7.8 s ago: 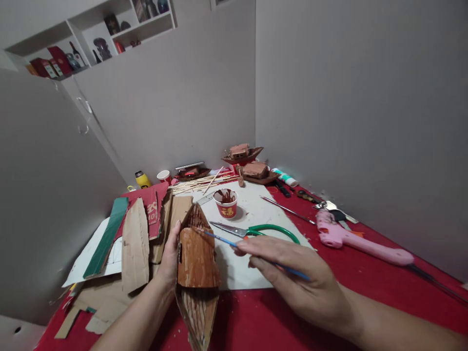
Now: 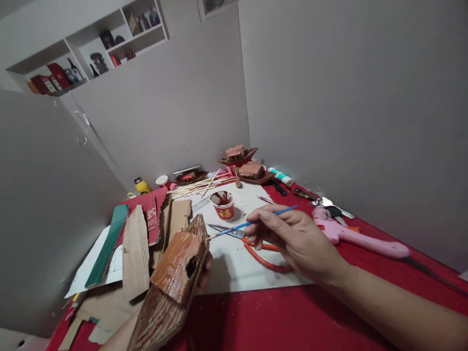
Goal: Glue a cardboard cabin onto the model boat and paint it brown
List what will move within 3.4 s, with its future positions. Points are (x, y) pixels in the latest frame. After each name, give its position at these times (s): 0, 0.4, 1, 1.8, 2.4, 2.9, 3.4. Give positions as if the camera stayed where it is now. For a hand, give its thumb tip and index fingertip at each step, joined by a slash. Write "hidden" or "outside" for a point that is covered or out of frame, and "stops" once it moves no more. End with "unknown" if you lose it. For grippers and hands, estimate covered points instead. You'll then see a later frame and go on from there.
brown cardboard model boat with glossy cabin: (178, 275) (187, 260) (198, 259) (202, 268) (197, 251) (190, 239) (189, 242)
blue paintbrush: (251, 223) (256, 218) (242, 275) (243, 248) (261, 229) (257, 246) outside
left hand: (188, 239)/(200, 239) (176, 231)/(193, 234) (177, 231)/(199, 232) (182, 232)/(203, 236) (176, 227)/(198, 227) (169, 220)/(190, 222) (167, 221)/(189, 223)
right hand: (259, 213)/(249, 221) (264, 215)/(256, 217) (247, 278)/(227, 273) (247, 252)/(230, 247) (263, 229)/(252, 219) (264, 261)/(249, 236) outside

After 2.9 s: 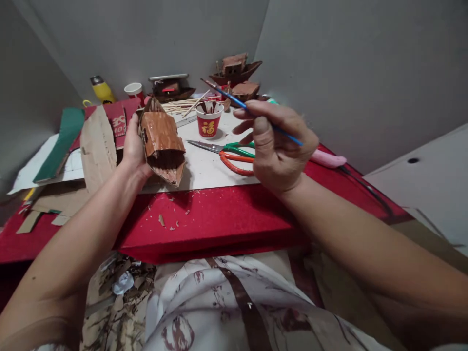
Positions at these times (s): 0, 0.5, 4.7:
brown cardboard model boat with glossy cabin: (162, 139) (161, 142) (156, 149)
blue paintbrush: (249, 110) (304, 189) hidden
left hand: (136, 110)/(164, 116) (132, 112)/(162, 117) (132, 120)/(162, 128)
right hand: (254, 120)/(239, 106) (264, 228)/(281, 198) unknown

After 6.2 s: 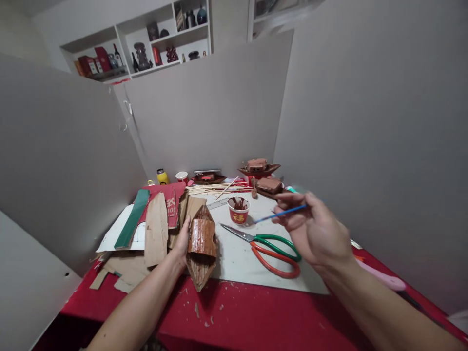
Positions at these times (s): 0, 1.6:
brown cardboard model boat with glossy cabin: (202, 244) (225, 238)
blue paintbrush: (276, 215) (297, 217)
left hand: (193, 216)/(214, 229) (213, 209)/(236, 222)
right hand: (300, 188)/(285, 198) (294, 216)/(294, 216)

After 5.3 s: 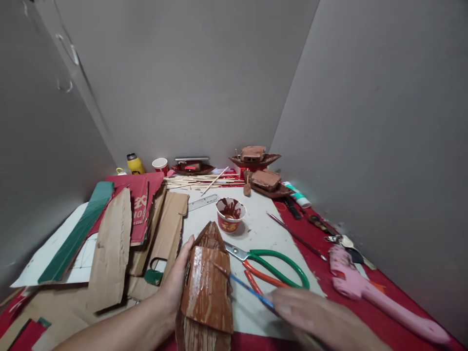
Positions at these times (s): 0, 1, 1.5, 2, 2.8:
brown cardboard model boat with glossy cabin: (208, 291) (201, 290) (201, 290) (200, 291) (183, 256)
blue paintbrush: (265, 301) (293, 315) (317, 315) (301, 313) (354, 307)
right hand: (289, 324)/(271, 314) (299, 314)/(287, 310) (310, 314)/(298, 306) (307, 317)/(291, 313) (332, 299)/(333, 296)

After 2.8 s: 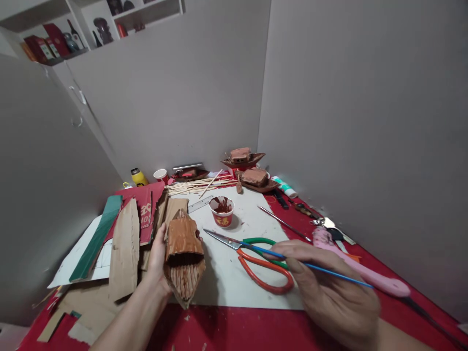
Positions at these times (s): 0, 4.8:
brown cardboard model boat with glossy cabin: (184, 250) (192, 278)
blue paintbrush: (296, 262) (256, 257)
left hand: (172, 228)/(192, 231) (185, 235)/(191, 227)
right hand: (286, 261)/(280, 256) (263, 253)/(249, 255)

